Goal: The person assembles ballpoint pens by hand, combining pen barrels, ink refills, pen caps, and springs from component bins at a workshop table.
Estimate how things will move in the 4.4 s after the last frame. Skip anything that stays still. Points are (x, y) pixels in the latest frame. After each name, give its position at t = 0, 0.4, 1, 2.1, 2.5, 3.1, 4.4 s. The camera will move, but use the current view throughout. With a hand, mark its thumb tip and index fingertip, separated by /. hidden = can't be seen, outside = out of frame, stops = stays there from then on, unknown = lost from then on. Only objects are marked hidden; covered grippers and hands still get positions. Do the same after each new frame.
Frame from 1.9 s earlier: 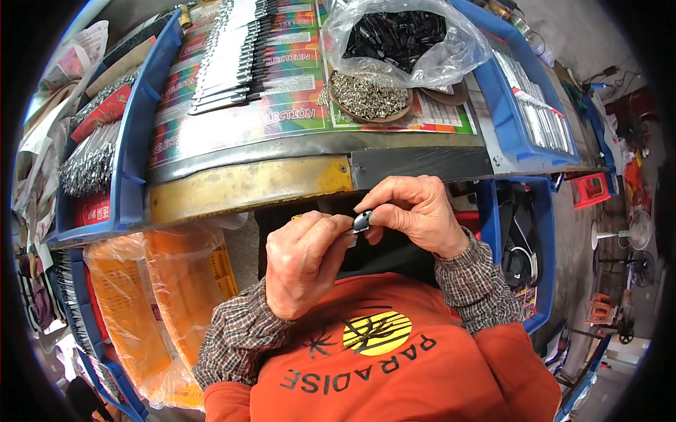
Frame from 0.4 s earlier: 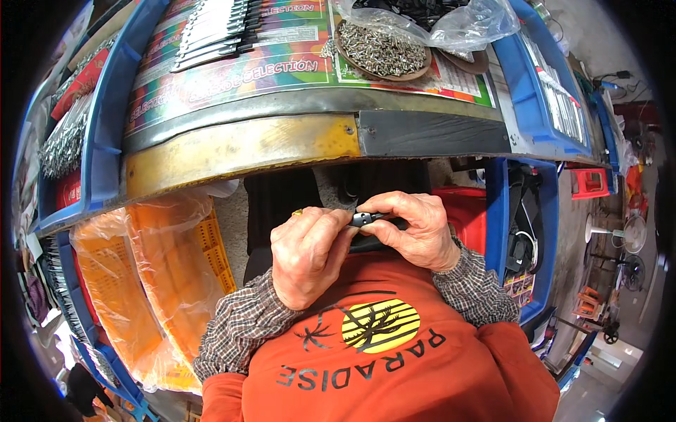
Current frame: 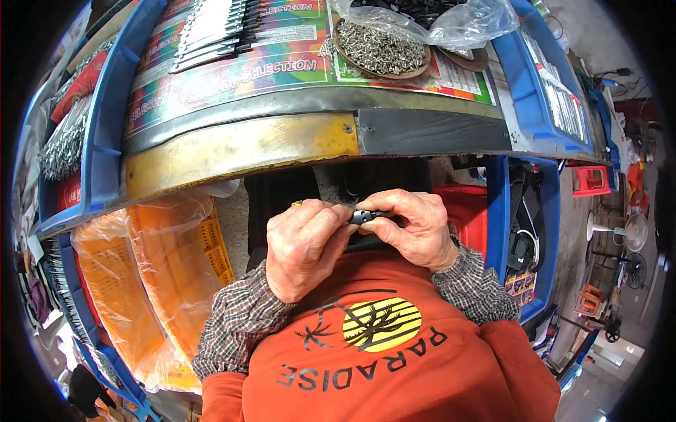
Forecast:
silver pen assembly with black cap: (360, 217) (363, 202) (322, 171) (346, 188) (353, 193) (352, 196) (364, 186)
left hand: (345, 227)/(346, 215) (347, 213)/(349, 199) (310, 181)/(307, 170) (333, 203)/(331, 187) (341, 208)/(337, 195) (343, 210)/(342, 194) (343, 202)/(352, 184)
right hand: (365, 225)/(362, 208) (368, 211)/(365, 187) (407, 91)/(407, 75) (390, 159)/(394, 152) (381, 183)/(386, 170) (362, 187)/(368, 178) (367, 184)/(367, 176)

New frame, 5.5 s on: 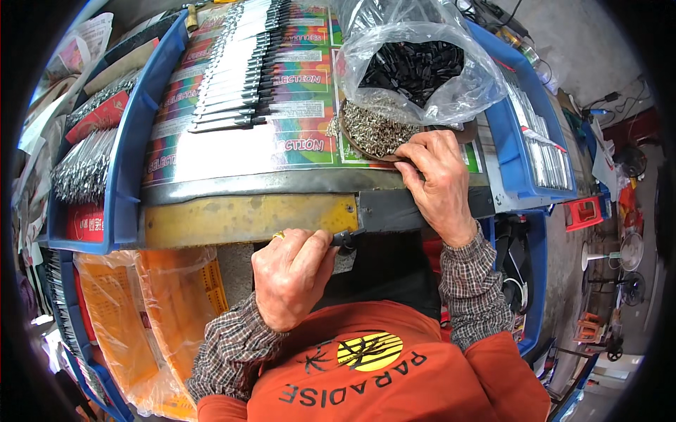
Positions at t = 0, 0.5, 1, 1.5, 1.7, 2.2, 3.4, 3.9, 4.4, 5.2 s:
silver pen assembly with black cap: (340, 239) (338, 242) (340, 244) (346, 250) (350, 251) (352, 254) (353, 248) (359, 246) (354, 243) (347, 251)
left hand: (325, 249)/(326, 239) (325, 252)/(326, 240) (328, 253)/(328, 244) (335, 261)/(334, 248) (339, 262)/(338, 250) (343, 266)/(342, 256) (337, 260)/(341, 248) stops
right hand: (403, 165)/(403, 151) (403, 163)/(404, 150) (403, 159)/(405, 151) (373, 232)/(378, 225) (363, 251)/(370, 242) (361, 257)/(368, 248) (362, 253)/(364, 249) (356, 251)/(352, 241) (356, 245)/(345, 243) (350, 244)/(344, 242)

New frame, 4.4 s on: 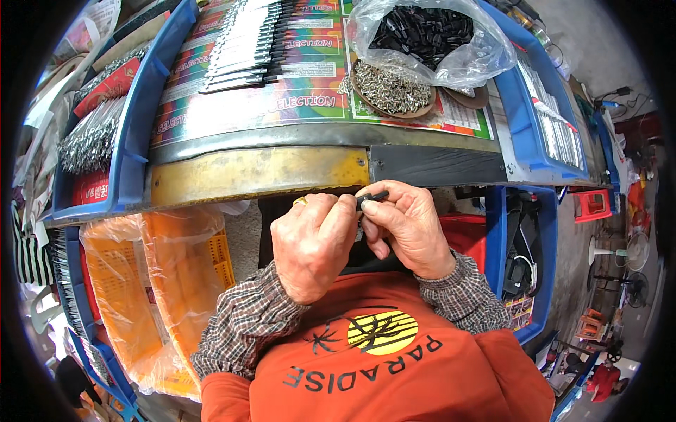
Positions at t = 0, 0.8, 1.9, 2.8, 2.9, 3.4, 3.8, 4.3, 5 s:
left hand: (345, 214)/(348, 201) (344, 217)/(348, 204) (236, 42)/(241, 32) (264, 13)/(271, 7) (266, 11)/(273, 7) (287, 38)/(285, 39) (119, 91)/(125, 86) (71, 128)/(73, 128) (80, 122)/(83, 120)
right hand: (366, 202)/(355, 201) (360, 202)/(354, 200) (379, 169)/(379, 158) (377, 183)/(379, 167) (378, 182)/(381, 165) (394, 171)/(392, 160) (393, 164)/(393, 155) stops

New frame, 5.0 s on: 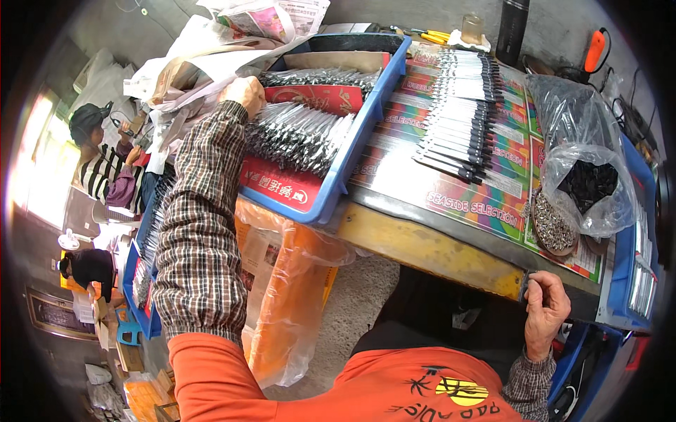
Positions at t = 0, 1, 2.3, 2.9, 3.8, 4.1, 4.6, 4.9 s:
slim silver pen barrel: hidden (334, 111) (481, 231) (496, 275) (509, 316) stops
thin silver pen refill: hidden hidden hidden (621, 280) (515, 317) stops
left hand: (257, 100)/(260, 100) (320, 129)/(322, 123) (478, 244)/(478, 240) (498, 268)/(498, 267) (512, 313)/(517, 306) stops
right hand: (531, 282)/(532, 279) (585, 290)/(589, 285) (634, 280)/(637, 284) (614, 294)/(616, 290) (505, 325)/(522, 291) (501, 324)/(520, 289) stops

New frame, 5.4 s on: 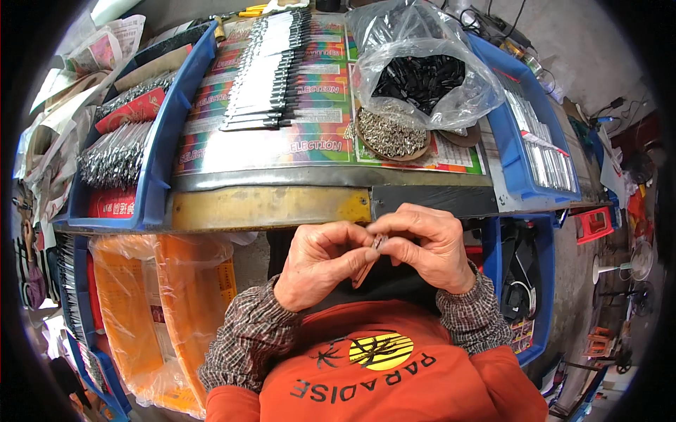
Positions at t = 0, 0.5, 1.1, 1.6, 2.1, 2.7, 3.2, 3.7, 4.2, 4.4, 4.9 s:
slim silver pen barrel: (367, 260) (372, 226) (347, 217) (341, 213) (344, 220) (359, 247) (364, 254) (364, 266) (359, 274) stops
thin silver pen refill: (371, 262) (379, 224) hidden hidden hidden hidden hidden hidden hidden hidden hidden
black plastic pen cap: hidden hidden hidden hidden (429, 120) (388, 228) (380, 244) (378, 260) (372, 268) stops
left hand: (371, 248)/(375, 247) (376, 231)/(374, 217) (346, 221)/(348, 211) (339, 218)/(342, 207) (341, 224)/(343, 216) (361, 253)/(362, 241) (361, 260)/(364, 248) (360, 273)/(363, 259) (359, 280)/(359, 267) stops
right hand: (383, 239)/(376, 219) (384, 221)/(383, 209) (434, 108)/(437, 104) (431, 74)/(437, 65) (442, 118)/(438, 112) (404, 226)/(398, 215) (394, 237)/(387, 231) (378, 266)/(369, 249) (373, 274)/(370, 260) (371, 275)/(368, 260) (373, 278)/(368, 267)

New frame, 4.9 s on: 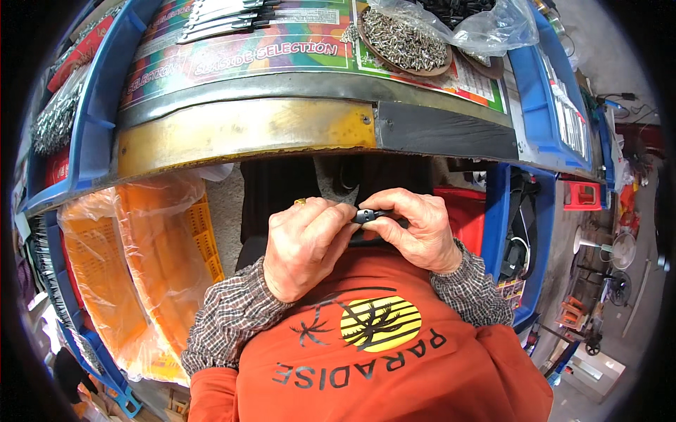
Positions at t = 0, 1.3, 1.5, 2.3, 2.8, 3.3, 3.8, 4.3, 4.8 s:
slim silver pen barrel: (353, 220) hidden hidden hidden hidden (333, 184) hidden hidden hidden
black plastic pen cap: (367, 215) (374, 202) (377, 185) (355, 167) (354, 171) (357, 175) stops
left hand: (347, 224)/(349, 213) (354, 212)/(361, 196) (352, 199)/(357, 182) (335, 180)/(337, 165) (334, 184)/(335, 168) (336, 189)/(336, 175) (342, 194)/(345, 177) (341, 195)/(343, 181) (345, 189)/(346, 174)
right hand: (368, 223)/(363, 208) (380, 186)/(380, 190) (444, 124)/(444, 122) (422, 90)/(429, 72) (422, 83)/(425, 73) (391, 153)/(398, 140) (371, 181)/(377, 170) (373, 202)/(367, 181) (365, 195)/(367, 172)

